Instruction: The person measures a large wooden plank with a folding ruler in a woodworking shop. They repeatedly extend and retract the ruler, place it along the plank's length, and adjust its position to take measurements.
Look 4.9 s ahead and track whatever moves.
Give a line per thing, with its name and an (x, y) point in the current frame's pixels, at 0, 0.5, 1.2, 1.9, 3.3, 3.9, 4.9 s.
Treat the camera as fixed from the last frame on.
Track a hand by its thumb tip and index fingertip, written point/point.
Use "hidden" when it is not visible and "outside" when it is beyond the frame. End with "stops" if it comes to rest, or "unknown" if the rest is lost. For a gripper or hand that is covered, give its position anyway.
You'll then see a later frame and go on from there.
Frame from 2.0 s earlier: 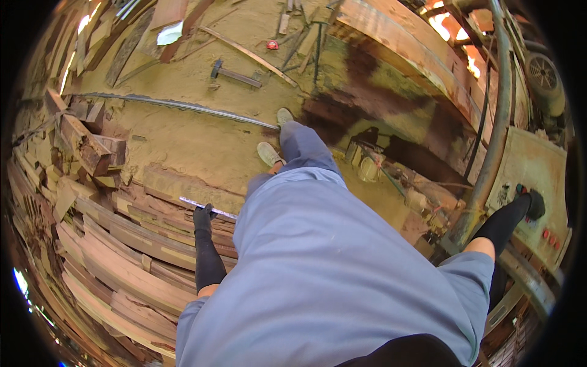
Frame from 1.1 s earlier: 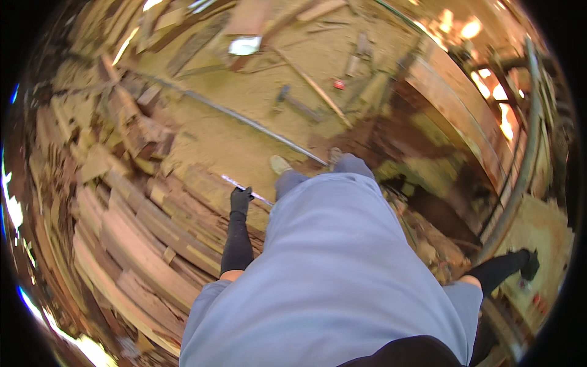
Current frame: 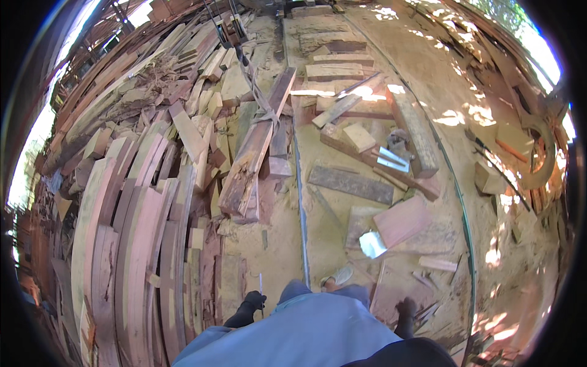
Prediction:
metal ruler: (261, 294) (295, 236) (323, 154) (308, 168) (327, 186) (336, 184) (321, 188)
left hand: (268, 296)/(265, 297) (288, 251)/(289, 250) (331, 156)/(330, 154) (309, 172)/(310, 170) (321, 184)/(323, 186) (335, 186)/(338, 188) (324, 189)/(326, 191)
right hand: (399, 303)/(402, 304) (413, 271)/(410, 275) (387, 262)/(384, 267) (381, 263)/(380, 267) (351, 308)/(350, 311) outside unknown

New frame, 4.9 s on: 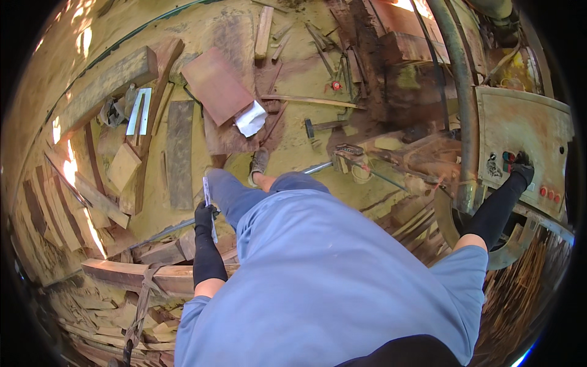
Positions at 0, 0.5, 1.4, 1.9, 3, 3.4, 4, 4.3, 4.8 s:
metal ruler: (210, 209) (196, 211) (180, 220) (165, 231) (183, 251) (195, 261) (182, 246) (172, 242) (144, 196)
left hand: (211, 207)/(211, 201) (197, 208)/(197, 203) (180, 216)/(181, 212) (167, 228)/(167, 222) (187, 250)/(186, 245) (196, 260)/(196, 255) (182, 247)/(183, 241) (172, 242)/(173, 240) (148, 198)/(149, 193)
right hand: (520, 154)/(524, 152) (525, 153)/(528, 153) (535, 168)/(532, 158) (539, 166)/(535, 156) (534, 167)/(539, 161) (543, 158)/(549, 148) (562, 212)/(552, 219) (557, 237)/(561, 236) (513, 307)/(517, 309)

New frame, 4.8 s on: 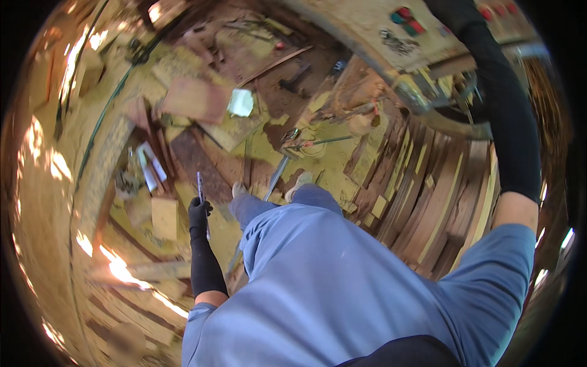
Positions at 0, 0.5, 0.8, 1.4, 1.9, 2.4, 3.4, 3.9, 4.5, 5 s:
metal ruler: (203, 204) (350, 137) (454, 124) (442, 131) (438, 138) (440, 140) (451, 133) (419, 138) (218, 215) (180, 205)
metal handwheel with crank: hidden (478, 93) (478, 93) (456, 88) (438, 88) (442, 91) (454, 91) (461, 91) hidden hidden
left hand: (208, 202)/(206, 198) (354, 142)/(354, 141) (453, 128)/(460, 118) (451, 129)/(444, 131) (445, 135)/(437, 136) (443, 138)/(440, 136) (456, 136)/(455, 134) (422, 140)/(426, 131) (221, 205)/(222, 202) (176, 193)/(182, 193)
right hand: outside (521, 122)/(522, 117) (484, 100)/(487, 97) (468, 82)/(468, 78) (432, 109)/(434, 112) (434, 114)/(436, 116) (462, 81)/(463, 80) (470, 87)/(473, 82) (356, 144)/(354, 146) (384, 51)/(393, 56)

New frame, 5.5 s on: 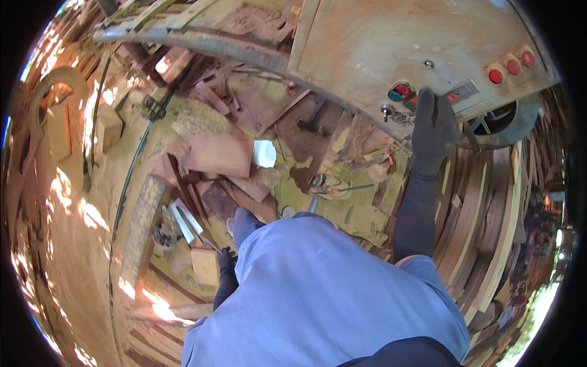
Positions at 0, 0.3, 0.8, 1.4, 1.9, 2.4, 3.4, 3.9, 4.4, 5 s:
metal ruler: (218, 250) (199, 227) (169, 189) (177, 218) (191, 243) (238, 278) (238, 278) (249, 290) (243, 286) (243, 288)
left hand: (225, 247)/(228, 245) (217, 232)/(212, 225) (190, 187)/(191, 187) (183, 214)/(189, 216) (181, 227)/(187, 226) (230, 272)/(236, 269) (229, 272)/(235, 268) (240, 284)/(246, 281) (234, 280)/(240, 276) (234, 283)/(240, 279)
right hand: (422, 93)/(425, 98) (420, 68)/(420, 78) (389, 116)/(395, 118) (392, 108)/(392, 108) (455, 92)/(460, 81) (457, 61)/(464, 54) (459, 52)/(470, 50) (459, 52)/(470, 51) (457, 49)/(468, 47) (460, 50)/(471, 46)

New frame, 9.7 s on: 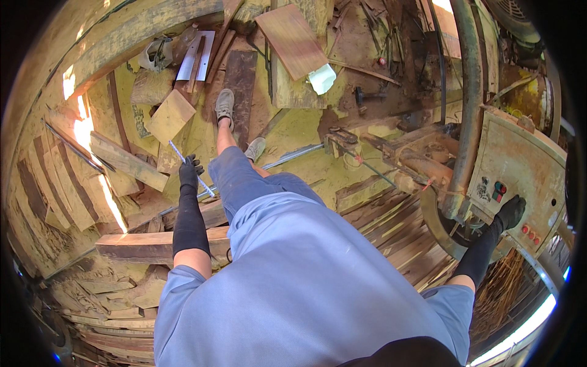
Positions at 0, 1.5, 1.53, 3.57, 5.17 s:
metal ruler: (191, 169) (182, 178) (184, 176) (374, 98) (370, 100)
left hand: (187, 155)/(194, 155) (179, 163)/(185, 163) (178, 161)/(184, 162) (375, 94)/(371, 88) (372, 92)/(373, 95)
right hand: (518, 196)/(519, 199) (477, 192)/(482, 196) (464, 188)/(468, 191) (320, 176)/(317, 171) (339, 129)/(341, 136)

